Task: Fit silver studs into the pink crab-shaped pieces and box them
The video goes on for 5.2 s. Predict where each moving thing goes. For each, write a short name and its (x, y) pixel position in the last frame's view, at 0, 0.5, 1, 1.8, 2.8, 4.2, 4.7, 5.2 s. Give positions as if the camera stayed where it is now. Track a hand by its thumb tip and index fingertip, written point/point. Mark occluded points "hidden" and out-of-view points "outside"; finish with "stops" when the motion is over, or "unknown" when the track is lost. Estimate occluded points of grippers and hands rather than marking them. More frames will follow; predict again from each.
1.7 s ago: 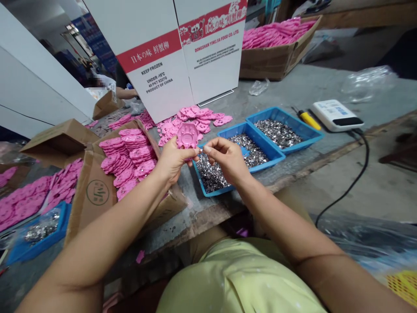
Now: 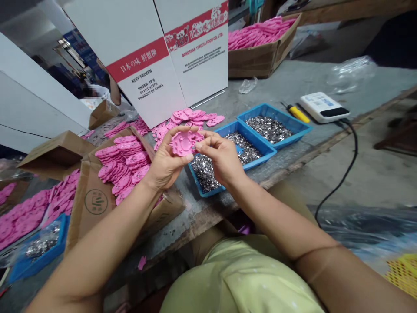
pink crab-shaped plastic piece: (185, 143) (185, 143) (185, 143) (182, 146) (184, 151) (179, 149) (178, 146) (177, 146)
left hand: (203, 157)/(188, 131) (203, 156)/(186, 131) (202, 155)/(187, 131) (190, 155)/(184, 133) (192, 158)/(192, 149) (201, 156)/(190, 148) (196, 156)/(183, 148) (195, 155)/(183, 149)
right hand: (191, 143)/(199, 151) (192, 144)/(198, 150) (189, 141)/(196, 148) (233, 151)/(231, 151) (230, 141)/(227, 141) (196, 153)/(199, 152) (188, 152)/(196, 157) (190, 154)/(195, 156)

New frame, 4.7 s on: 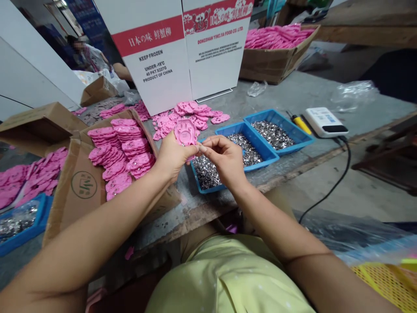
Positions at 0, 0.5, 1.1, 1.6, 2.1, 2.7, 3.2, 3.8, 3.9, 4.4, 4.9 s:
pink crab-shaped plastic piece: (186, 136) (184, 136) (196, 141) (201, 141) (201, 140) (200, 139) (197, 139) (194, 137) (192, 135) (185, 131) (188, 132)
small silver stud: hidden hidden hidden hidden hidden hidden hidden hidden (221, 137) (199, 144) (203, 148)
left hand: (204, 149)/(190, 139) (202, 148)/(190, 140) (210, 158)/(204, 133) (211, 158)/(209, 135) (209, 161)/(210, 136) (209, 149)/(206, 137) (204, 151)/(201, 137) (208, 146)/(200, 135) (208, 148)/(197, 134) (209, 143)/(188, 127) (214, 145)/(191, 131)
right hand: (197, 144)/(203, 150) (197, 146)/(201, 150) (207, 140)/(211, 145) (202, 146)/(210, 147) (205, 147)/(207, 149) (232, 120)/(228, 122) (269, 137)/(268, 137) (236, 130)/(240, 127) (221, 138)/(223, 133) (193, 144)/(206, 141) (195, 149)/(211, 144)

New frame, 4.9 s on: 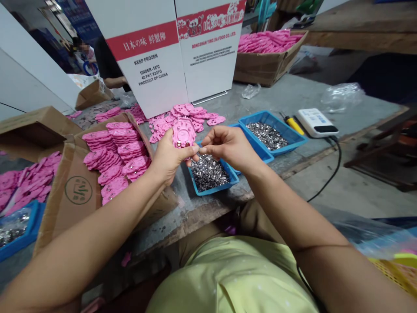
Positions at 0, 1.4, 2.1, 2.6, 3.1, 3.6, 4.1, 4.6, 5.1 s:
small silver stud: hidden hidden hidden hidden hidden hidden (197, 148) (194, 146) (201, 135)
left hand: (209, 147)/(187, 134) (192, 142)/(197, 119) (198, 146)/(196, 132) (202, 149)/(194, 138) (203, 148)/(194, 136) (201, 148)/(193, 136) (208, 149)/(187, 136) (202, 146)/(182, 136) (181, 123)/(189, 128)
right hand: (191, 152)/(207, 147) (197, 143)/(200, 145) (263, 138)/(263, 138) (261, 137)/(259, 136) (263, 133)/(260, 134) (257, 131)/(251, 131) (193, 147)/(201, 144) (191, 143)/(202, 149) (200, 136)/(206, 142)

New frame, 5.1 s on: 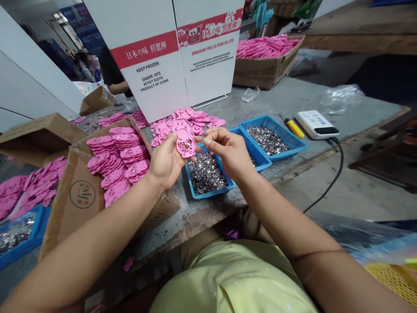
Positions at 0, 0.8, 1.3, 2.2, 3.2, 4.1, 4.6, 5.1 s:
pink crab-shaped plastic piece: (184, 141) (188, 138) (187, 138) (180, 141) (131, 153) hidden hidden hidden
left hand: (182, 128)/(190, 132) (194, 146)/(190, 111) (194, 146)/(190, 112) (196, 148)/(190, 128) (125, 156)/(126, 149) (133, 135)/(135, 132) (165, 146)/(154, 124) (177, 139)/(176, 129)
right hand: (201, 140)/(206, 145) (197, 144)/(203, 149) (198, 144)/(204, 149) (206, 152)/(211, 150) (202, 184)/(204, 189) (178, 137)/(174, 131) (175, 133)/(163, 132) (200, 168)/(196, 168)

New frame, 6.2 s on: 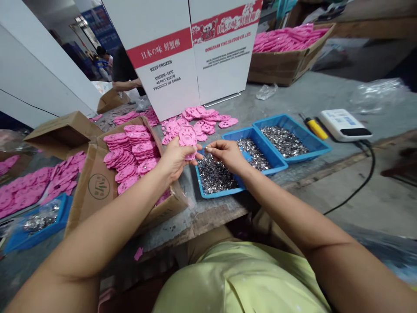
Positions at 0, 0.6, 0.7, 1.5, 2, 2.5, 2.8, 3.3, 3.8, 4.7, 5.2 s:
pink crab-shaped plastic piece: (188, 140) (184, 137) (183, 137) (191, 133) (193, 138) (193, 138) (191, 136) (193, 141) (201, 151) (195, 151) (196, 152)
small silver stud: (205, 149) (198, 145) (198, 145) (208, 135) hidden hidden hidden hidden hidden hidden hidden
left hand: (200, 150)/(194, 141) (207, 147)/(191, 140) (207, 147)/(190, 139) (195, 135)/(196, 123) (209, 153)/(196, 124) (211, 155)/(196, 128) (204, 148)/(196, 121) (200, 150)/(194, 123) (206, 159)/(209, 146) (200, 159)/(201, 148) (199, 159)/(202, 147)
right hand: (203, 149)/(206, 152) (200, 146)/(195, 144) (201, 147)/(195, 145) (207, 140)/(213, 147) (202, 141)/(207, 148) (200, 141)/(204, 147) (200, 140)/(208, 143) (238, 140)/(237, 140) (243, 153)/(240, 153) (241, 155)/(238, 154) (245, 146)/(241, 146)

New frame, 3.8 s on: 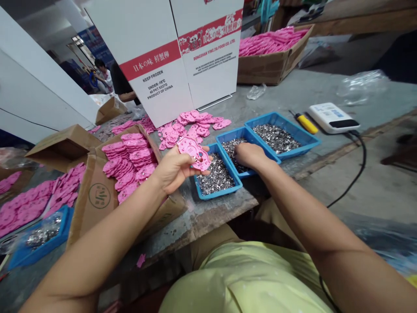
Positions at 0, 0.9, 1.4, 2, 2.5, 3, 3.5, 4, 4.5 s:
pink crab-shaped plastic piece: (194, 154) (189, 155) (189, 156) (190, 157) (191, 160) (190, 160) (192, 157) (186, 153) (181, 151)
small silver stud: hidden hidden hidden hidden hidden hidden (229, 137) (202, 154) (195, 154)
left hand: (199, 162)/(200, 149) (193, 162)/(194, 151) (193, 162)/(195, 150) (192, 161)/(197, 152) (193, 164)/(197, 153) (192, 165)/(196, 153) (195, 164)/(199, 153) (206, 159)/(198, 147) (201, 158)/(192, 147)
right hand: (238, 153)/(236, 154) (237, 156)/(234, 154) (239, 146)/(236, 146) (235, 155)/(234, 156) (232, 153)/(232, 156) (235, 148)/(232, 152) (226, 136)/(233, 138) (199, 153)/(210, 158) (192, 149)/(200, 155)

